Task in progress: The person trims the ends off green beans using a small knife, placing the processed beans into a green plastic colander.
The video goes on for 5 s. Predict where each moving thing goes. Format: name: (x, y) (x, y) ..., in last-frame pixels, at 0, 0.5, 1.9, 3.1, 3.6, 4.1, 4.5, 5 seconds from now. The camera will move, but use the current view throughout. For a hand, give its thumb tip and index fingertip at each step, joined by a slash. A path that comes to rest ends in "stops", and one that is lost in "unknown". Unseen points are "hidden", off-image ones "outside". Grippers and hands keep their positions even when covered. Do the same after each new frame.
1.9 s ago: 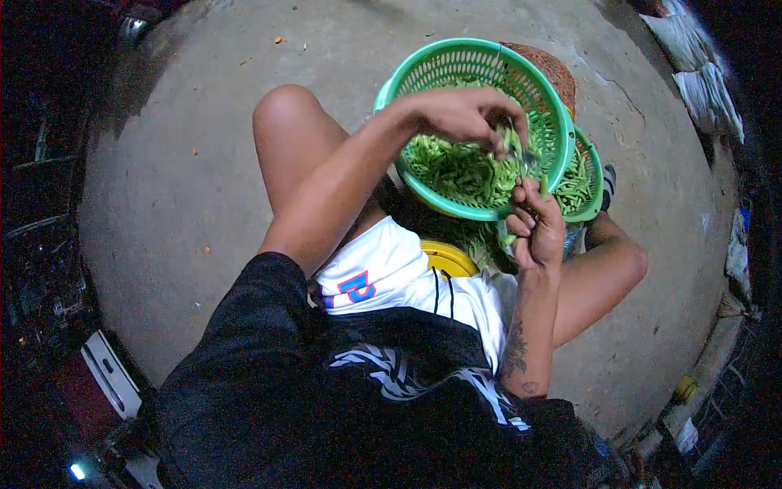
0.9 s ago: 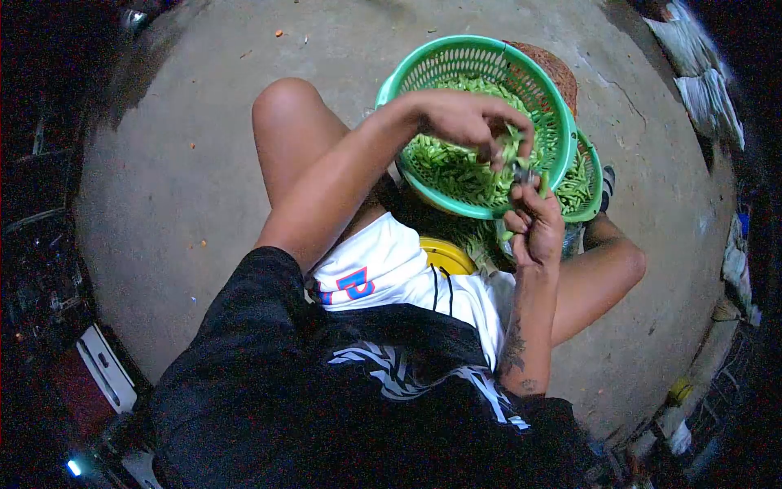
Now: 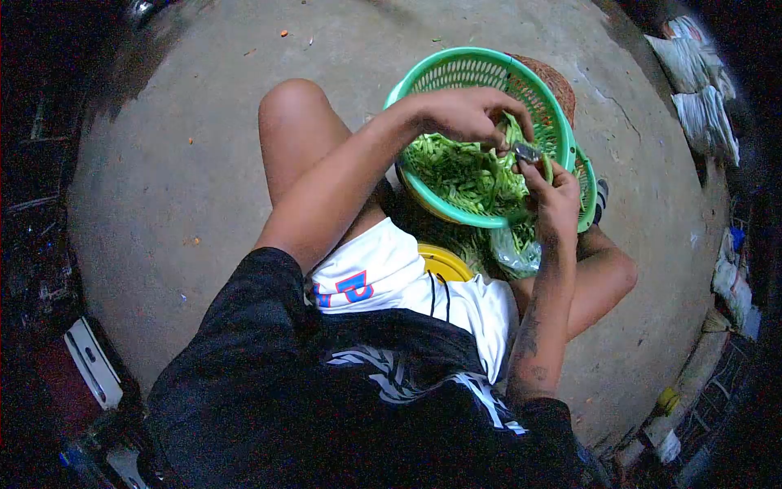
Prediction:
small knife with yellow handle: (513, 149) (516, 165) (512, 140) (504, 131) (519, 168) (519, 154) (519, 159) (515, 132)
few green beans: (545, 167) (535, 174) (529, 173) (538, 181) (529, 174) stops
left hand: (504, 147)/(527, 137) (509, 161)/(528, 151) (504, 144)/(517, 133) (500, 136)/(514, 126) (511, 170)/(525, 156) (512, 157)/(528, 144) (513, 164)/(525, 150) (509, 139)/(521, 128)
right hand: (524, 165)/(519, 165) (533, 175)/(527, 164) (535, 190)/(538, 182) (543, 192)/(545, 183) (536, 192)/(528, 185) (543, 193)/(536, 184) (538, 189)/(524, 182) (538, 190)/(524, 185)

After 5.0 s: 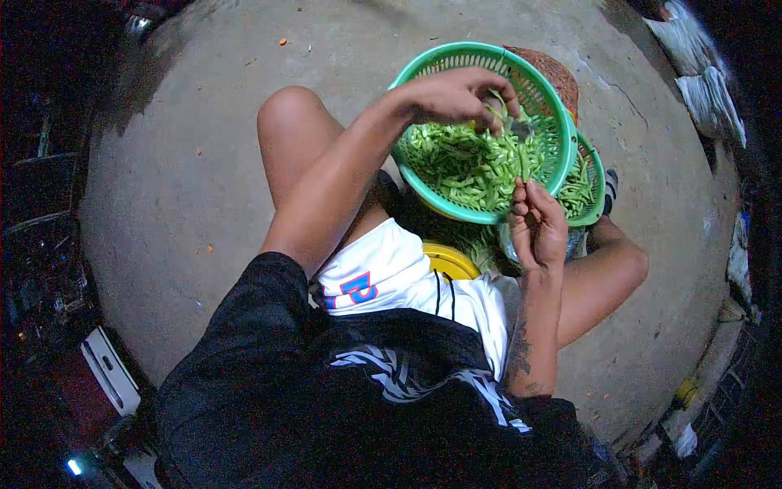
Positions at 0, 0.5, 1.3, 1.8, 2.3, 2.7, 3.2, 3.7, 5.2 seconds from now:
small knife with yellow handle: (508, 126) (514, 170) (514, 167) (515, 171) (515, 166) (516, 171) (519, 172) (486, 130) (515, 122)
left hand: (501, 134)/(514, 122) (507, 167)/(527, 150) (508, 168)/(529, 160) (510, 174)/(530, 164) (513, 166)/(532, 154) (513, 174)/(528, 159) (517, 171)/(533, 158) (490, 137)/(500, 117) (510, 123)/(511, 115)
right hand: (535, 184)/(521, 179) (534, 181)/(520, 176) (537, 183)/(525, 179) (535, 180)/(526, 173) (539, 173)/(528, 165) (542, 179)/(532, 167) (546, 182)/(534, 168) (586, 148)/(586, 144) (558, 183)/(560, 178)

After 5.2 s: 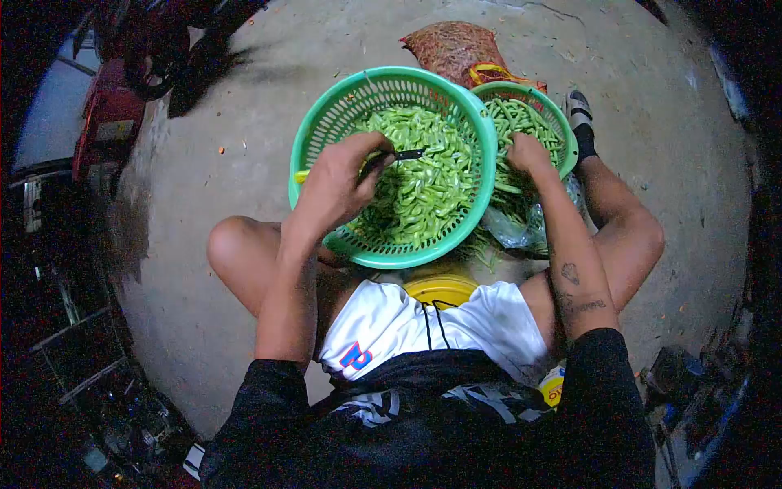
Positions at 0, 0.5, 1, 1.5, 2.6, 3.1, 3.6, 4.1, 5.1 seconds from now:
small knife with yellow handle: (391, 156) (381, 150) (377, 141) (377, 139) (383, 166) (397, 156) (406, 170) (394, 169) (400, 179)
handful of green beans: hidden (541, 116) hidden hidden (546, 97) (454, 172) (457, 188) stops
left hand: (386, 161)/(384, 152) (373, 159)/(376, 147) (373, 149)/(369, 137) (373, 147)/(371, 133) (377, 173)/(375, 162) (396, 165)/(405, 139) (402, 176)/(412, 153) (392, 174)/(407, 153) (396, 189)/(408, 154)
right hand: (512, 149)/(514, 141) (535, 114)/(545, 105) (498, 125)/(508, 117) (474, 122)/(483, 118) (553, 84)/(543, 91) (456, 154)/(453, 155) (467, 186)/(464, 189) (471, 190)/(468, 191) (460, 187)/(458, 187)

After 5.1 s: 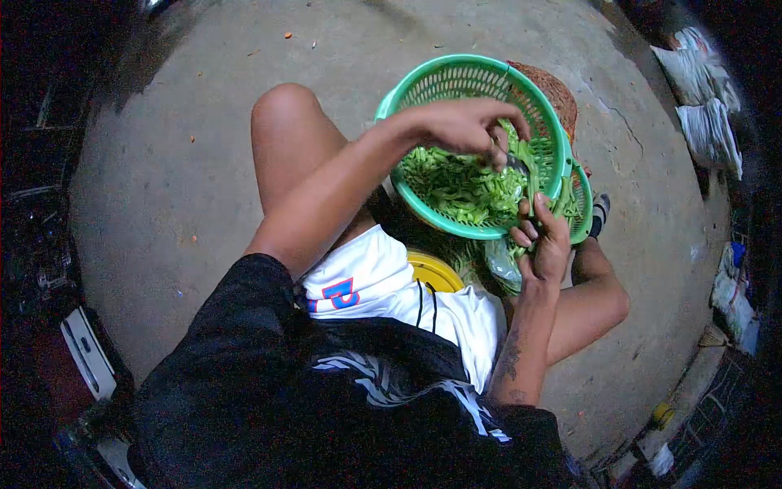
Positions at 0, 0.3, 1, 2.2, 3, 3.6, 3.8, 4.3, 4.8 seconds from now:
small knife with yellow handle: (508, 160) (502, 144) (498, 133) (507, 165) (513, 172) (502, 120) (510, 164) (509, 171) (503, 145)
handful of green beans: (534, 196) (531, 195) (526, 194) (529, 210) (519, 216) (524, 210) (522, 213) stops
left hand: (504, 165)/(525, 148) (500, 149)/(519, 135) (497, 141)/(510, 131) (504, 172)/(527, 154) (510, 173)/(531, 153) (502, 127)/(517, 112) (509, 169)/(528, 152) (502, 169)/(524, 155) (500, 146)/(520, 133)
right hand: (542, 199)/(537, 197) (540, 196)/(534, 193) (535, 193)/(523, 196) (537, 191)/(527, 192) (524, 189)/(522, 183) (534, 185)/(527, 184) (529, 187)/(525, 182) (523, 187)/(523, 179) (528, 184)/(515, 173)

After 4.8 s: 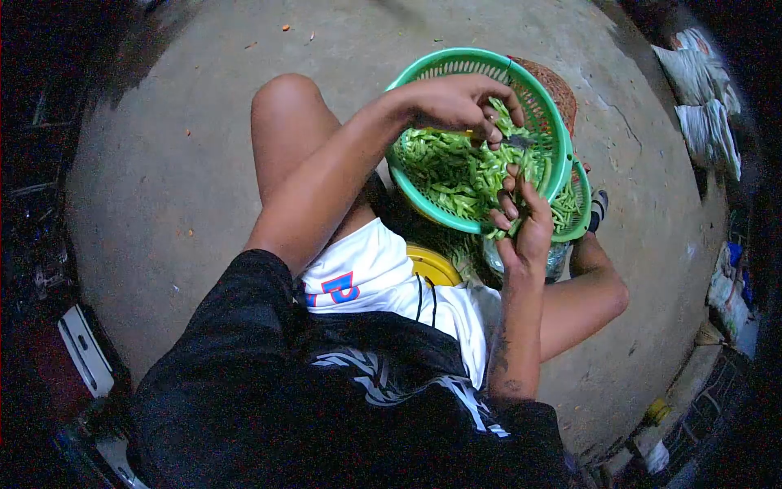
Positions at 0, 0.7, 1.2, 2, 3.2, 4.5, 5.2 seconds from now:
small knife with yellow handle: (505, 141) (505, 133) (501, 125) (512, 168) (504, 116) (508, 123) (519, 162)
handful of green beans: (518, 205) (525, 195) (529, 199) (522, 215) (529, 183) (539, 198) (529, 211)
left hand: (501, 141)/(521, 129) (497, 144)/(513, 128) (498, 132)/(513, 116) (503, 171)/(523, 160) (505, 124)/(521, 115) (505, 131)/(517, 119) (506, 166)/(526, 152)
right hand: (528, 179)/(515, 169) (535, 189)/(519, 187) (537, 189)/(523, 187) (534, 186)/(525, 183) (546, 187)/(522, 185) (552, 203)/(533, 203) (541, 194)/(521, 192)

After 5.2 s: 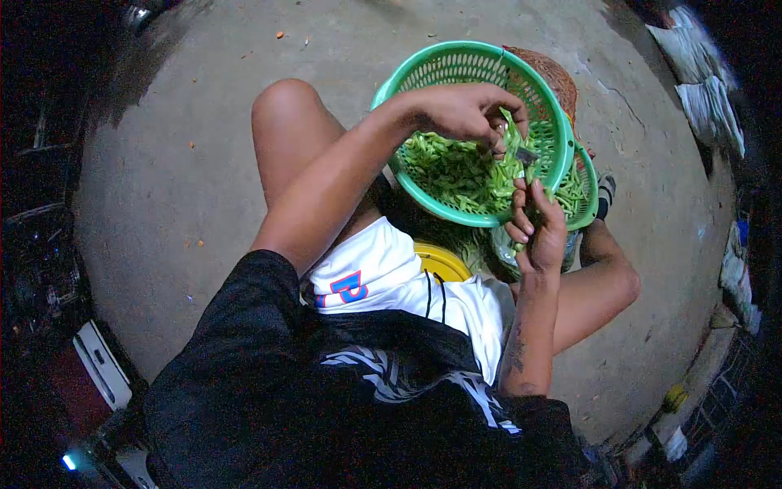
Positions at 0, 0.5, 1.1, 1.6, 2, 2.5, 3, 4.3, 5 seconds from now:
small knife with yellow handle: (514, 152) (511, 151) (499, 125) (508, 172) (498, 128) (501, 155) (497, 125) (513, 151) (513, 161)
handful of green beans: (528, 199) (526, 199) (529, 204) (521, 209) (513, 202) (515, 207) (511, 187) (525, 189) (524, 194)
left hand: (502, 156)/(521, 141) (504, 154)/(523, 141) (497, 135)/(515, 121) (503, 168)/(523, 157) (500, 136)/(513, 123) (498, 163)/(517, 158) (494, 132)/(510, 124) (507, 154)/(524, 143) (502, 162)/(523, 150)
right hand: (539, 182)/(519, 181) (538, 181)/(522, 181) (536, 183)/(524, 179) (534, 177)/(520, 175) (527, 174)/(508, 153) (525, 174)/(505, 167) (529, 176)/(509, 168) (537, 184)/(522, 183) (534, 182)/(522, 181)

